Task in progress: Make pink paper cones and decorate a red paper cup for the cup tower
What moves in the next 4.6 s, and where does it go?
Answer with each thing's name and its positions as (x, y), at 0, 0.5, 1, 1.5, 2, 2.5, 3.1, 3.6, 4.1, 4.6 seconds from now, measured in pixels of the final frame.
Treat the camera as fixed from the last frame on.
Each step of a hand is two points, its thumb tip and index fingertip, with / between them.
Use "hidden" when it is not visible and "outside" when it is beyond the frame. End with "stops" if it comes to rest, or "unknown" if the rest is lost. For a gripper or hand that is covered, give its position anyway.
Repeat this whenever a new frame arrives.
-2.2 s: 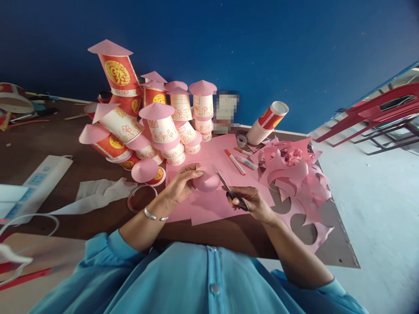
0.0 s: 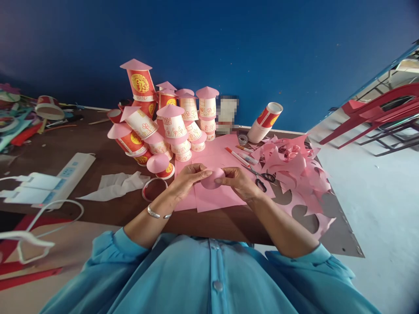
pink paper cone: (213, 178) (213, 180) (194, 188) (183, 180) (181, 180) (181, 179) (184, 177) stops
left hand: (211, 171)/(205, 175) (211, 179)/(206, 184) (188, 180)/(188, 186) (169, 191)/(171, 190) (166, 191)/(167, 189) (155, 195)/(156, 192) (174, 198)/(179, 194) (206, 199)/(211, 195) stops
right hand: (214, 182)/(214, 182) (209, 186)/(211, 186) (202, 189)/(206, 189) (187, 176)/(193, 178) (189, 176)/(188, 180) (193, 181)/(189, 180) (229, 178)/(226, 176) (217, 194)/(211, 183) (230, 180)/(226, 174) (222, 203)/(218, 205)

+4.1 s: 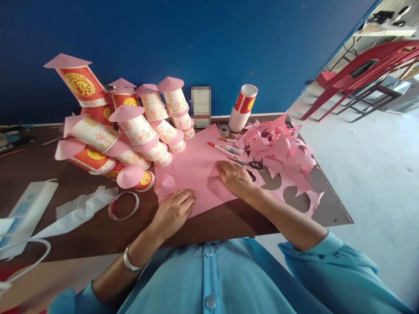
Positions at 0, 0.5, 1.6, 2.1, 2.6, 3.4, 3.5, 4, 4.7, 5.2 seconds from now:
black-handled scissors: (247, 164) (247, 164) (247, 164) (248, 157) (263, 168) stops
red paper cup with gold emblem: (246, 99) (246, 99) (246, 99) (246, 99) (246, 99) (246, 99) (246, 99) (246, 98) (248, 99) (247, 75)
left hand: (193, 202)/(197, 200) (192, 202)/(198, 198) (192, 201)/(197, 199) (192, 200)/(195, 202) (194, 203)/(197, 203) (219, 173)/(224, 172) (228, 163)/(232, 157) (252, 105)/(239, 93) (254, 106)/(247, 100) (253, 79)/(247, 75)
right hand: (217, 177)/(212, 171) (211, 205)/(207, 207) (217, 177)/(219, 167) (252, 162)/(248, 161) (233, 151)/(229, 149) (231, 147)/(232, 136) (237, 136)/(245, 120) (245, 117)/(248, 107) (247, 116)/(246, 109) (244, 119)/(245, 114)

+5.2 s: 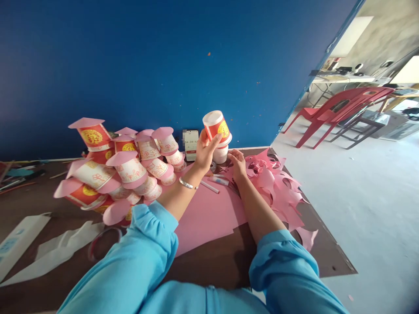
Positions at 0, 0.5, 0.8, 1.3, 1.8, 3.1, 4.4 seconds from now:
red paper cup with gold emblem: (217, 129) (187, 182) (184, 197) (190, 203) (173, 207) (176, 208) hidden
white marker with red end: (209, 187) (209, 187) (209, 187) (207, 184) (196, 204) (199, 209) (205, 190)
red marker cap: hidden hidden hidden (195, 181) (173, 206) hidden hidden
left hand: (221, 133)/(220, 127) (177, 176)/(197, 180) (179, 201)/(188, 192) (192, 211)/(190, 195) (175, 214)/(168, 195) (181, 223)/(182, 222) unknown
right hand: (229, 154)/(231, 149) (227, 158)/(231, 150) (218, 164)/(215, 161) (212, 188)/(210, 186) (203, 204)/(203, 203) (191, 226)/(187, 216) (198, 207)/(196, 190)

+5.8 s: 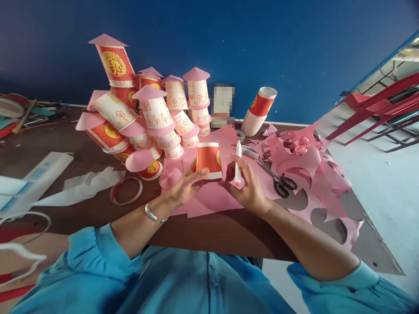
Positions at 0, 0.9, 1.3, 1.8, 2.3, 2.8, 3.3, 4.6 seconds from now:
red paper cup with gold emblem: (209, 161) (215, 169) stops
white marker with red end: (238, 164) (246, 185) (248, 190) (250, 196) (251, 205) stops
left hand: (209, 169)/(214, 157) (215, 174)/(220, 164) (223, 189)/(223, 162) (222, 189)/(220, 165) (222, 188)/(217, 163) (223, 191)/(220, 160) stops
right hand: (221, 180)/(228, 157) (234, 183)/(233, 170) (231, 183)/(229, 175) (232, 184)/(230, 179) (231, 190)/(230, 194) stops

